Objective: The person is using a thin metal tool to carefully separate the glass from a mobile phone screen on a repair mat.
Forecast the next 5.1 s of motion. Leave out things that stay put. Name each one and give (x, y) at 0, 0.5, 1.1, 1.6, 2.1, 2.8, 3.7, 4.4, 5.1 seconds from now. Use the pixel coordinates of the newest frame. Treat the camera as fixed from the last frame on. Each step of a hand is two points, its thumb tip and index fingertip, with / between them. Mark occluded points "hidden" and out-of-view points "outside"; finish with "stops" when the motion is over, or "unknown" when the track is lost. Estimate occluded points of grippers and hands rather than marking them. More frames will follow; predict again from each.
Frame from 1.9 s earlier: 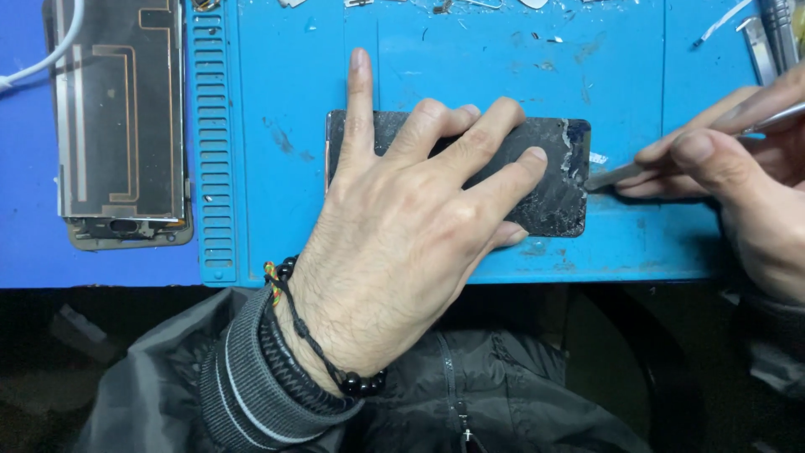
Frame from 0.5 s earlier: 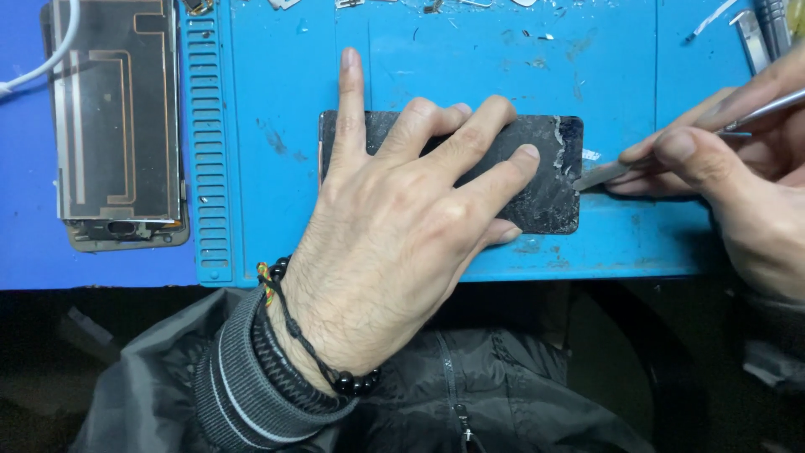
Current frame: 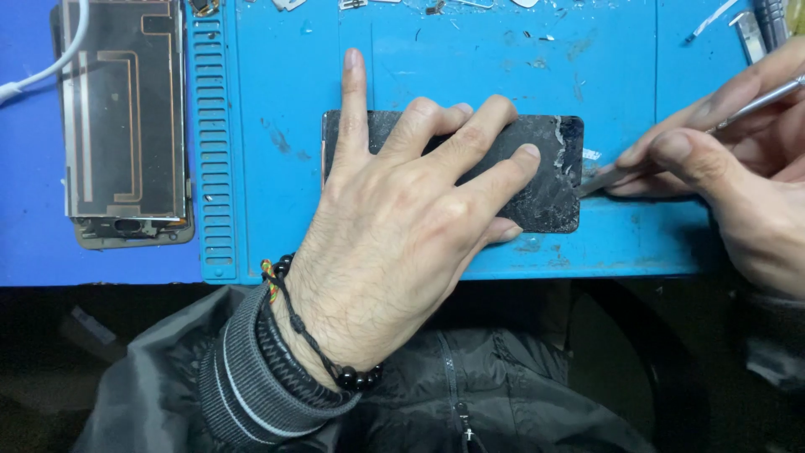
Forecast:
thin metal blade tool: (720, 126) (666, 65) (672, 87) (670, 88) (666, 88) (674, 82) (674, 95) (671, 100) (689, 96)
right hand: (673, 129)/(707, 89) (638, 81)/(655, 47) (641, 100)/(660, 84) (636, 101)/(663, 77) (631, 107)/(658, 88) (636, 94)/(661, 70) (638, 111)/(664, 82) (630, 120)/(654, 89) (643, 113)/(672, 80)

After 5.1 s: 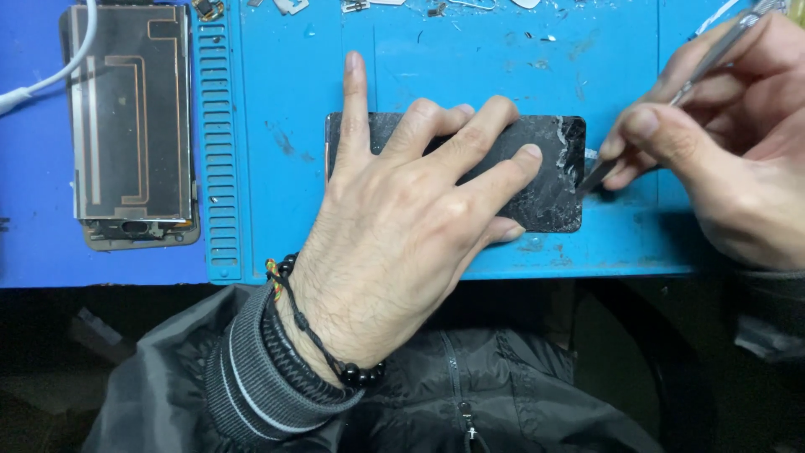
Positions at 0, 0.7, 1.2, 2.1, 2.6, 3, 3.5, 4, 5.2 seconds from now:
thin metal blade tool: (683, 92) outside outside (726, 98) (714, 101) stops
left hand: (509, 229)/(527, 156) (521, 232)/(538, 137) (529, 212)/(554, 98) (524, 210)/(518, 105) (522, 205)/(517, 100) (526, 206)/(518, 104) (533, 213)/(524, 109) (531, 213)/(525, 110) (532, 216)/(526, 117)
right hand: (639, 110)/(666, 77) (718, 87)/(758, 61) (691, 99)/(726, 79) (656, 118)/(700, 92) (655, 115)/(698, 93) (653, 114)/(696, 84) (663, 113)/(709, 83) (650, 118)/(699, 89) (652, 123)/(698, 92)

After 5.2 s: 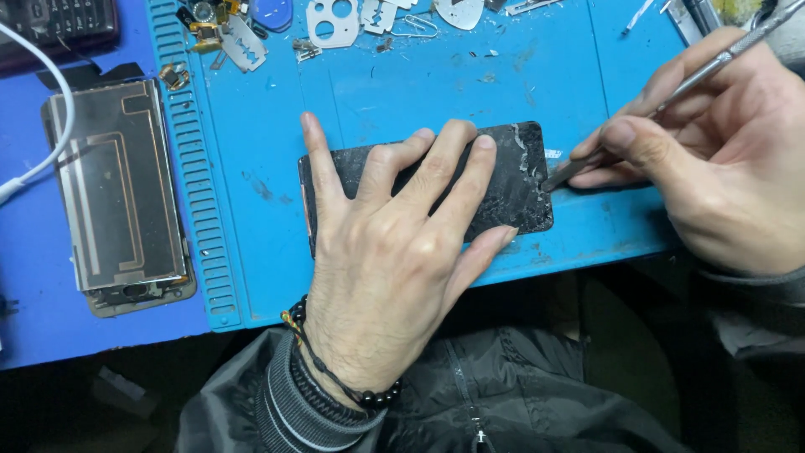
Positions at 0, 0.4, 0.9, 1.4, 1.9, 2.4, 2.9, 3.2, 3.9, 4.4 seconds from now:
thin metal blade tool: (679, 92) (675, 91) (684, 88) (670, 97) (604, 79) (605, 93) (609, 86) (609, 85) (614, 87) (604, 101)
right hand: (619, 123)/(658, 89) (613, 127)/(654, 90) (627, 120)/(662, 88) (612, 137)/(643, 102) (581, 103)/(598, 54) (575, 121)/(585, 101) (577, 110)/(591, 90) (575, 110)/(588, 91) (581, 115)/(605, 92) (574, 132)/(591, 102)

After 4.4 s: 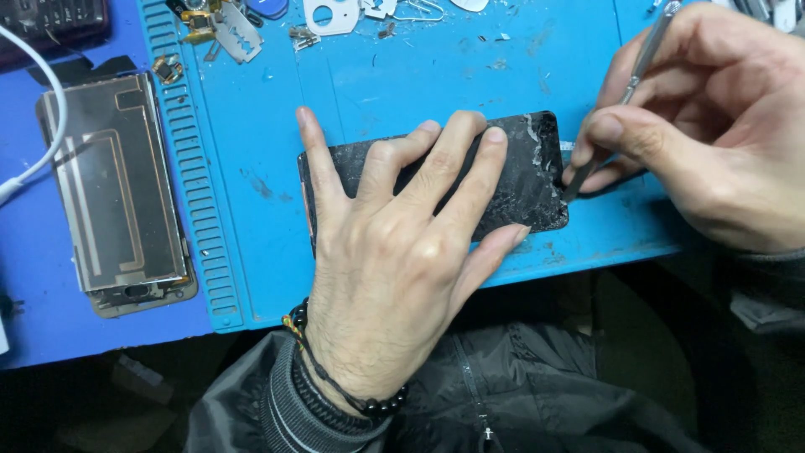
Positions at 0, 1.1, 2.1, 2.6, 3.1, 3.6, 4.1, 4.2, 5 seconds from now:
thin metal blade tool: (631, 86) (634, 84) (638, 71) (644, 69) (647, 63) (647, 73) (645, 85) (659, 69) (657, 71)
right hand: (595, 120)/(616, 87) (592, 121)/(619, 85) (594, 110)/(622, 72) (599, 102)/(629, 66) (603, 95)/(632, 63) (602, 106)/(627, 65) (592, 123)/(618, 83) (608, 99)/(638, 64) (602, 105)/(632, 66)

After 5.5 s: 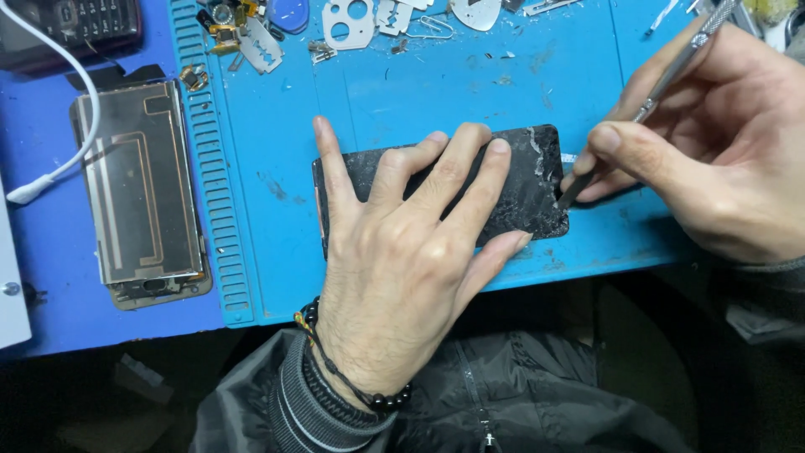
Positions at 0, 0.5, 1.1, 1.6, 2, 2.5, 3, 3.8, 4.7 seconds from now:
thin metal blade tool: (650, 103) (650, 99) (645, 97) (645, 94) (643, 103) (640, 95) (647, 92) (661, 87) (694, 95)
right hand: (600, 133)/(627, 96) (599, 131)/(625, 93) (597, 132)/(623, 95) (600, 126)/(621, 83) (597, 140)/(616, 102) (594, 129)/(615, 97) (601, 125)/(624, 85) (612, 125)/(634, 89) (635, 129)/(691, 73)

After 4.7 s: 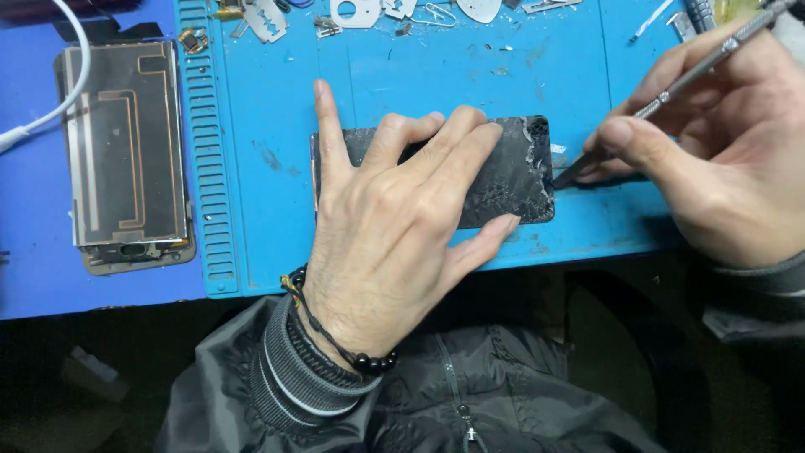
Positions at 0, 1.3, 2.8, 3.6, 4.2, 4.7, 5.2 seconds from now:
thin metal blade tool: (663, 97) (651, 105) (658, 95) (664, 93) (646, 89) (649, 96) (642, 92)
left hand: (506, 221)/(491, 124) (506, 212)/(488, 118) (509, 216)/(492, 117) (513, 218)/(500, 109) (513, 219)/(489, 116) (521, 211)/(497, 111) (519, 213)/(494, 111)
right hand: (612, 126)/(661, 77) (598, 138)/(631, 99) (604, 125)/(638, 94) (608, 120)/(641, 89) (594, 120)/(626, 89) (596, 129)/(624, 100) (590, 127)/(620, 96)

